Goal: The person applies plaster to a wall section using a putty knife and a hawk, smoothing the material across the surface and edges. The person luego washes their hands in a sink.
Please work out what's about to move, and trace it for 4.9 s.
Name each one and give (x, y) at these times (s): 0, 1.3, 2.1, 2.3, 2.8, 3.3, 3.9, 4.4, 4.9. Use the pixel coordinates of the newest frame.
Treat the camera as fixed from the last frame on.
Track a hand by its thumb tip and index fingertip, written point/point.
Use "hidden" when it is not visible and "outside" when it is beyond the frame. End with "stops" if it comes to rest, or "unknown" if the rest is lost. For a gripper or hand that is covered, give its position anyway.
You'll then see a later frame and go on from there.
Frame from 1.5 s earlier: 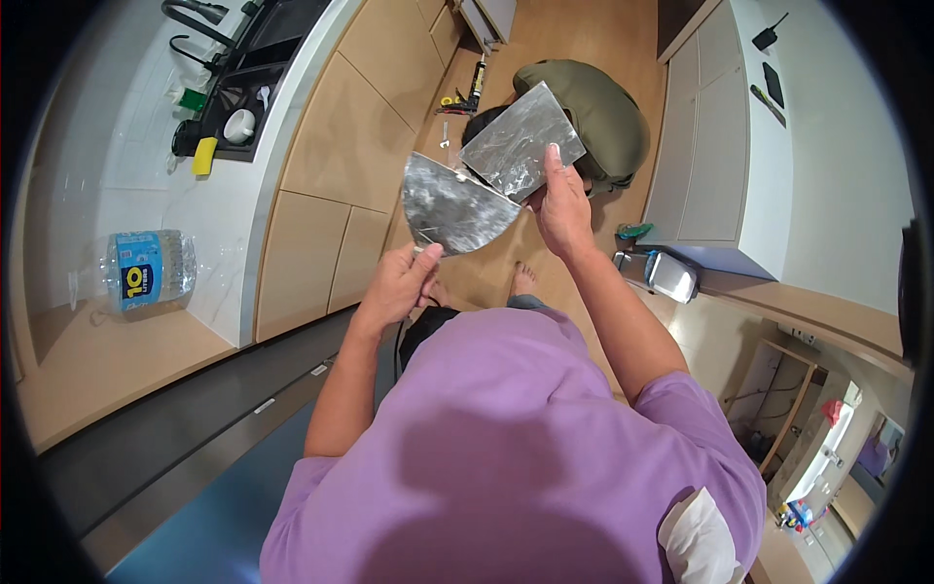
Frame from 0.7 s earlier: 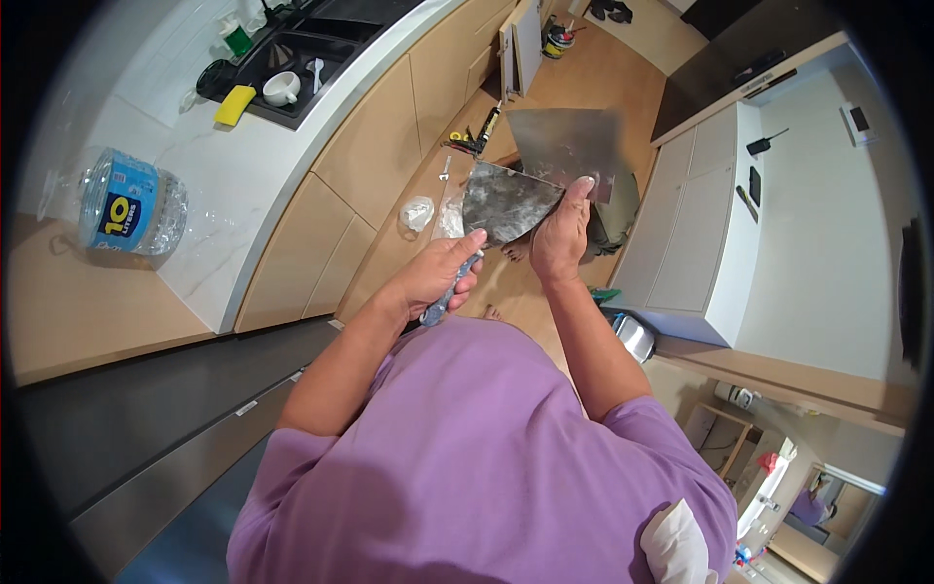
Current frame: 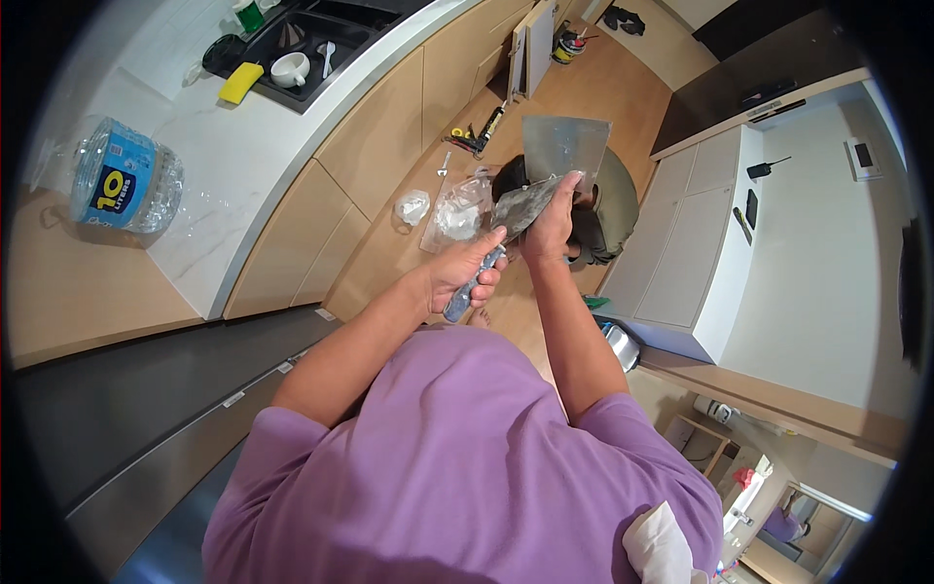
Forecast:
putty knife with blue handle: (506, 226) (434, 236) (432, 261) (427, 252) (437, 249) (427, 256) (424, 256) (424, 256) hidden
rectangular metal scraper plate: (563, 152) (460, 237) (449, 235) (460, 241) (478, 252) (462, 261) (461, 259) (461, 259) hidden
left hand: (501, 224)/(499, 261) (432, 240)/(431, 262) (425, 271)/(411, 274) (424, 268)/(412, 270) (432, 253)/(434, 271) (420, 256)/(413, 275) (391, 307)/(386, 309) (441, 313)/(432, 321) (601, 348)/(588, 341)
right hand: (576, 180)/(545, 167) (464, 250)/(456, 245) (459, 253)/(455, 246) (469, 250)/(463, 252) (481, 267)/(478, 272) (468, 271)/(464, 275) (491, 302)/(486, 302) (572, 452)/(567, 451) (583, 473)/(579, 473)

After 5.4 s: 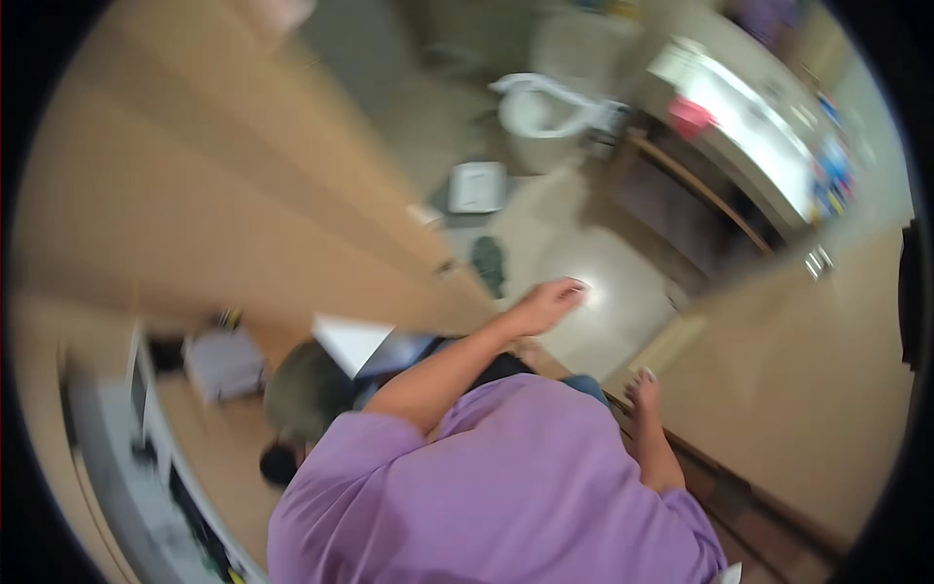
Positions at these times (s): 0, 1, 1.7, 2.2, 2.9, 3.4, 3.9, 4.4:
left hand: (581, 297)/(580, 291) (728, 128)/(727, 136) (740, 119)/(744, 132) (748, 131)/(747, 137) (741, 131)/(746, 138) (739, 124)/(745, 134) (741, 129)/(742, 134) (745, 130)/(745, 137)
right hand: (644, 369)/(640, 369) (794, 113)/(783, 114) (770, 92)/(767, 98) (750, 138)/(745, 132) (753, 135)/(747, 131) (752, 134)/(745, 128) (754, 137)/(739, 129) (750, 134)/(736, 128)

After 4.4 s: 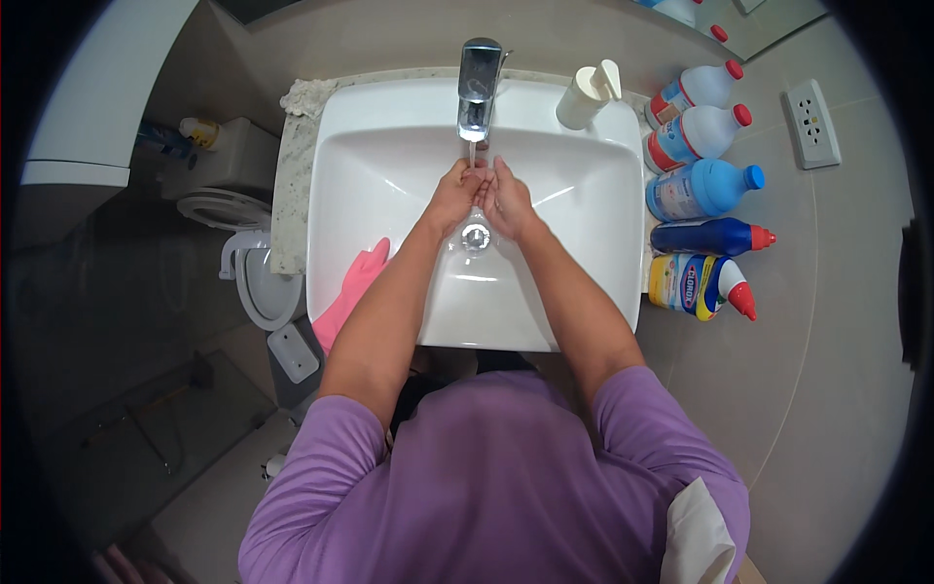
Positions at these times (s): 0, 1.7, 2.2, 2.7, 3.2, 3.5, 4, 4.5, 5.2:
chrome faucet lever: (479, 67) (479, 67) (479, 67) (479, 67) (479, 67) (479, 67) (479, 67) (481, 68) (478, 135)
left hand: (479, 163)/(486, 176) (477, 162)/(481, 168) (477, 152)/(490, 164) (490, 164)/(487, 168) (477, 153)/(488, 157) (468, 158)/(481, 175) (480, 197)/(473, 195) (508, 238)/(498, 241) (506, 248)/(493, 197)
right hand: (495, 156)/(462, 168) (470, 187)/(468, 174) (478, 169)/(485, 165) (475, 199)/(479, 168) (469, 212)/(464, 173) (476, 226)/(461, 188) (536, 195)/(536, 180) (471, 137)/(465, 87) (582, 196)/(571, 154)

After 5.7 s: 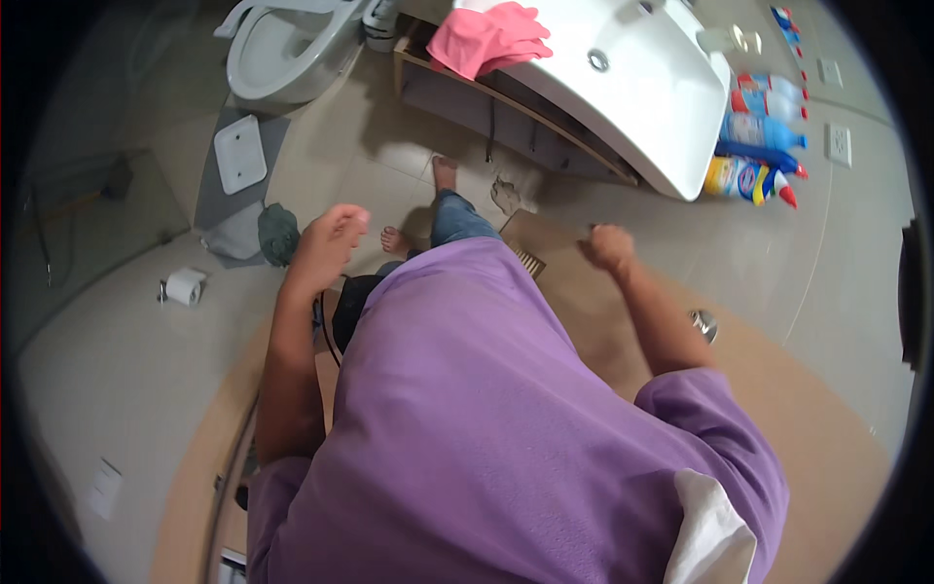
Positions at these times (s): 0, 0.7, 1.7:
wooden bathroom door: (773, 401) (553, 307) (403, 569)
left hand: (373, 226)/(375, 241) (277, 206)/(275, 200) (188, 172)/(198, 172)
right hand: (575, 244)/(593, 242) (573, 252)/(590, 249) (290, 323)/(300, 317)

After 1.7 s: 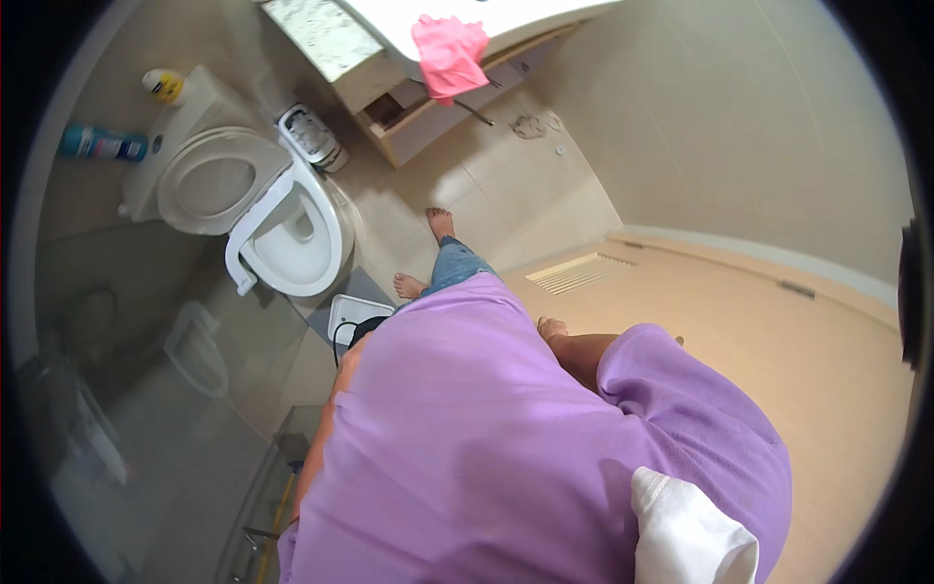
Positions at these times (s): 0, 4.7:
wooden bathroom door: (773, 365) (742, 388)
left hand: (383, 347)/(385, 340) (409, 294)/(415, 282)
right hand: (541, 346)/(540, 336) (398, 310)/(396, 302)

